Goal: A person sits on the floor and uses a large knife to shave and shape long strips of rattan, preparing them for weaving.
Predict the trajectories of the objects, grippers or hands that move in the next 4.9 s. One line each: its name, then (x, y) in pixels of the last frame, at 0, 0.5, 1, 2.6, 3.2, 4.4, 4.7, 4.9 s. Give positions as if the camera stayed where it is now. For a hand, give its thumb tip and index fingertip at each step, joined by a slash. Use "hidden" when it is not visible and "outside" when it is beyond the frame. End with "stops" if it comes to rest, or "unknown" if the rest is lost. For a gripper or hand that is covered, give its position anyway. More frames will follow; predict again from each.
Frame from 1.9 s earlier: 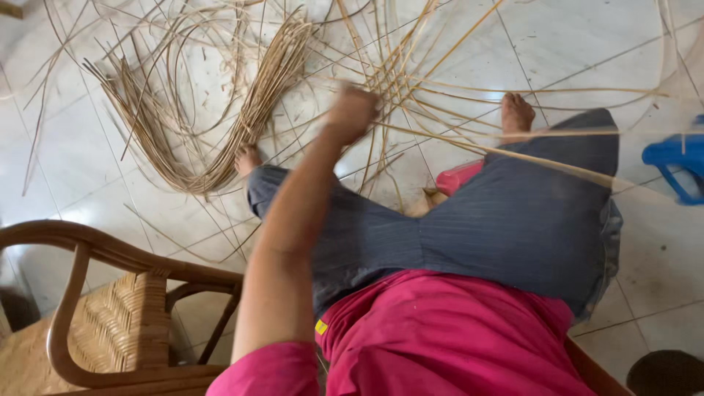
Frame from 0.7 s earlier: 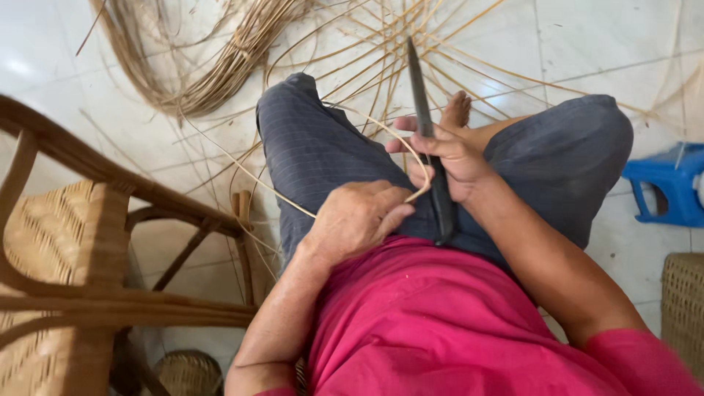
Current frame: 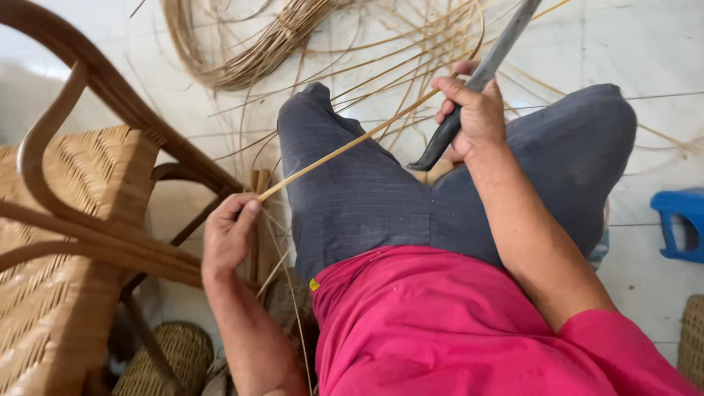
large knife with black handle: (481, 77) (443, 105) (312, 102) hidden (483, 103) (509, 170) (439, 152) (491, 178)
long rattan strip: (352, 144) (306, 149) (172, 90) outside (381, 67) (439, 107) (400, 140) (437, 155)
left hand: (257, 201)/(262, 199) (186, 158)/(181, 163) unknown
right hand: (443, 80)/(462, 69) (412, 109)/(415, 100) (304, 165)/(316, 174) unknown

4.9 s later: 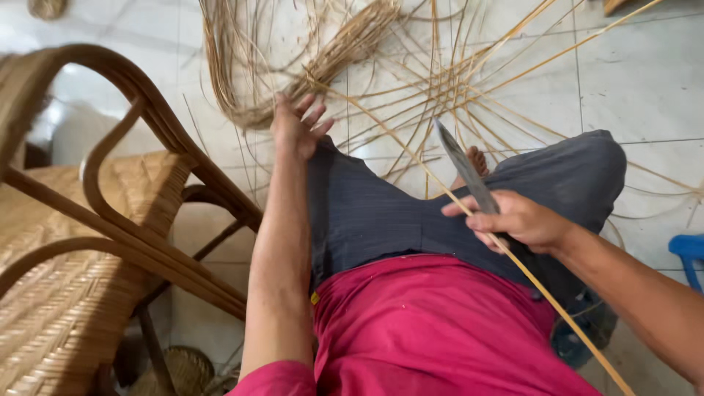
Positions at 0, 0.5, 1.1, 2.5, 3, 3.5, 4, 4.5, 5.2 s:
large knife with black handle: (484, 200) (505, 245) (593, 301) (417, 152) (409, 166) (385, 191) (369, 206) (370, 231) (371, 189)
long rattan strip: (435, 179) (430, 177) (450, 220) (391, 193) (370, 197) (353, 198) (344, 191) (336, 199) (340, 164)
left hand: (279, 92)/(295, 97) (336, 77)/(352, 78) (367, 111)/(369, 130) (382, 239)/(393, 214) (353, 240)/(361, 230) (350, 237)/(356, 217) (345, 234)/(349, 219) (335, 255)/(339, 233) (336, 221)/(340, 206)
right hand: (467, 224)/(447, 215) (494, 267)/(476, 257) (568, 313)/(537, 299) (397, 144)/(391, 137) (398, 150)/(386, 155) (391, 205)/(375, 176) (405, 227)/(375, 202) (406, 250)/(375, 229) (413, 212)/(378, 197)

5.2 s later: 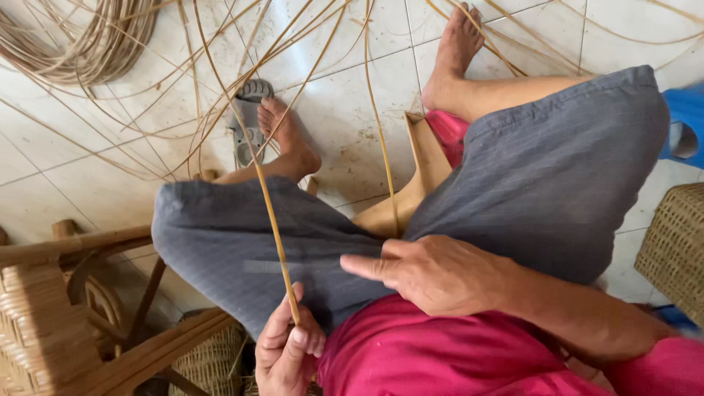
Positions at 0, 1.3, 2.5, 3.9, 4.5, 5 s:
large knife with black handle: (330, 265) (555, 204) (496, 206) (514, 33) (362, 99) (361, 110)
long rattan strip: (269, 215) (297, 181) (287, 168) (191, 201) (176, 202) (178, 187)
brown flip-flop with orange strap: hidden (525, 205) (495, 198) (399, 37) (303, 129) (287, 88)
brown flip-flop with blue strap: hidden (513, 225) (475, 214) (439, 67) (321, 125) (317, 133)
left hand: (302, 331)/(296, 284) (296, 264)/(292, 224) (288, 243)/(281, 207) (235, 262)/(218, 224) (226, 280)/(207, 241) (230, 269)/(212, 229)
right hand: (395, 290)/(343, 276) (533, 217)/(530, 210) (483, 206)/(512, 203) outside (340, 112)/(347, 116) (341, 120)/(341, 117)

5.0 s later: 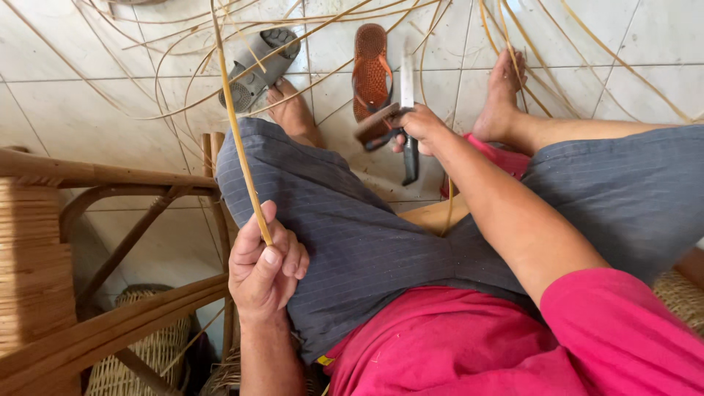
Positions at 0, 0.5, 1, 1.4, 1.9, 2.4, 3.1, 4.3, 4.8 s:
large knife with black handle: (408, 116) (424, 83) (419, 92) (435, 86) (553, 85) (626, 206) (683, 296) (405, 308) (472, 323)
long rattan strip: (239, 148) (245, 158) (241, 150) (257, 132) (289, 165) (286, 174) (318, 152) (430, 268) (434, 301)
brown flip-flop with blue strap: (380, 126) (398, 113) (394, 110) (392, 90) stops
left hand: (276, 254)/(265, 204) (277, 254)/(271, 202) (276, 260)/(271, 205) (289, 241)/(283, 190) (311, 250)/(304, 199) (306, 242)/(299, 200) (325, 226)/(325, 178) (397, 322)/(406, 293) (404, 348)/(417, 325)
right hand: (386, 120)/(385, 118) (406, 98)/(399, 98) (403, 104)/(398, 106) (415, 85)/(417, 84) (541, 80)/(537, 62) (636, 210)/(611, 170) outside/(674, 241) (458, 333)/(426, 296) (468, 333)/(439, 301)

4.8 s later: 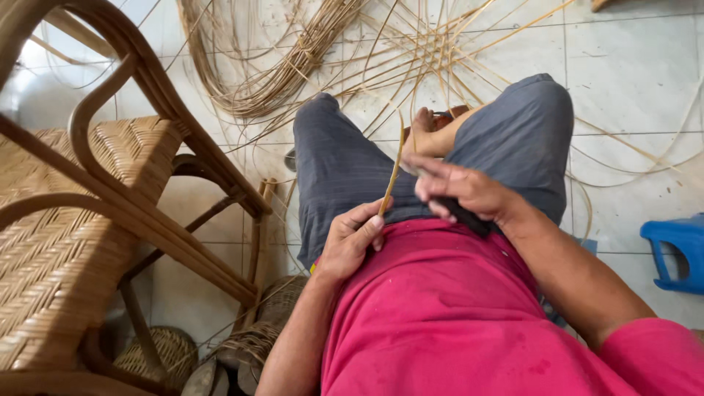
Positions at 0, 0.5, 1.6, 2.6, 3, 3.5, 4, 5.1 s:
large knife with black handle: (429, 191) (415, 211) (431, 195) (442, 159) (426, 149) (470, 143) (467, 130) (451, 161)
long rattan strip: (396, 167) (421, 159) (436, 140) (431, 150) (431, 109) (440, 172) (397, 202) (390, 204)
left hand: (379, 222)/(389, 204) (394, 215)/(402, 207) (410, 194)/(414, 202) (413, 189)/(420, 184) (412, 150)/(418, 149) (402, 211)/(413, 210) (334, 270)/(346, 272) (339, 250)/(347, 247)
right hand: (426, 199)/(401, 173) (430, 210)/(400, 195) (444, 203)/(415, 177) (451, 163)/(434, 148) (443, 156)/(425, 129) (473, 161)/(450, 141) (473, 143)/(442, 135) (434, 158)/(434, 151)

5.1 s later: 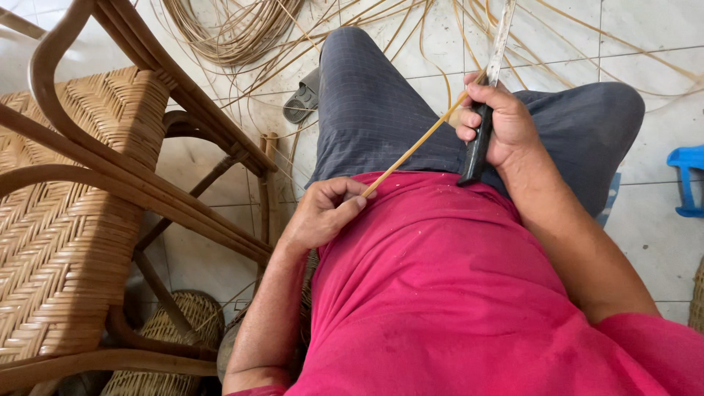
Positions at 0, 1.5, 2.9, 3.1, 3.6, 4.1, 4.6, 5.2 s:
large knife with black handle: (488, 88) (400, 161) (437, 131) (436, 126) (448, 139) (443, 145) (458, 158) (486, 170)
long rattan strip: (418, 144) (401, 108) (415, 132) (426, 121) (436, 133) (447, 120) (470, 121) (508, 120)
left hand: (365, 200)/(373, 196) (388, 167)/(391, 166) (381, 204)/(386, 144) (416, 151)/(418, 123) (412, 169)/(426, 151) (419, 160)/(439, 136) (447, 154)/(455, 153) (475, 149)/(470, 162)
right hand: (468, 86)/(467, 77) (404, 171)/(377, 136) (433, 130)/(412, 116) (436, 136)/(419, 125) (449, 147)/(433, 133) (451, 146)/(437, 117) (460, 164)/(451, 174) (485, 170)/(482, 182)

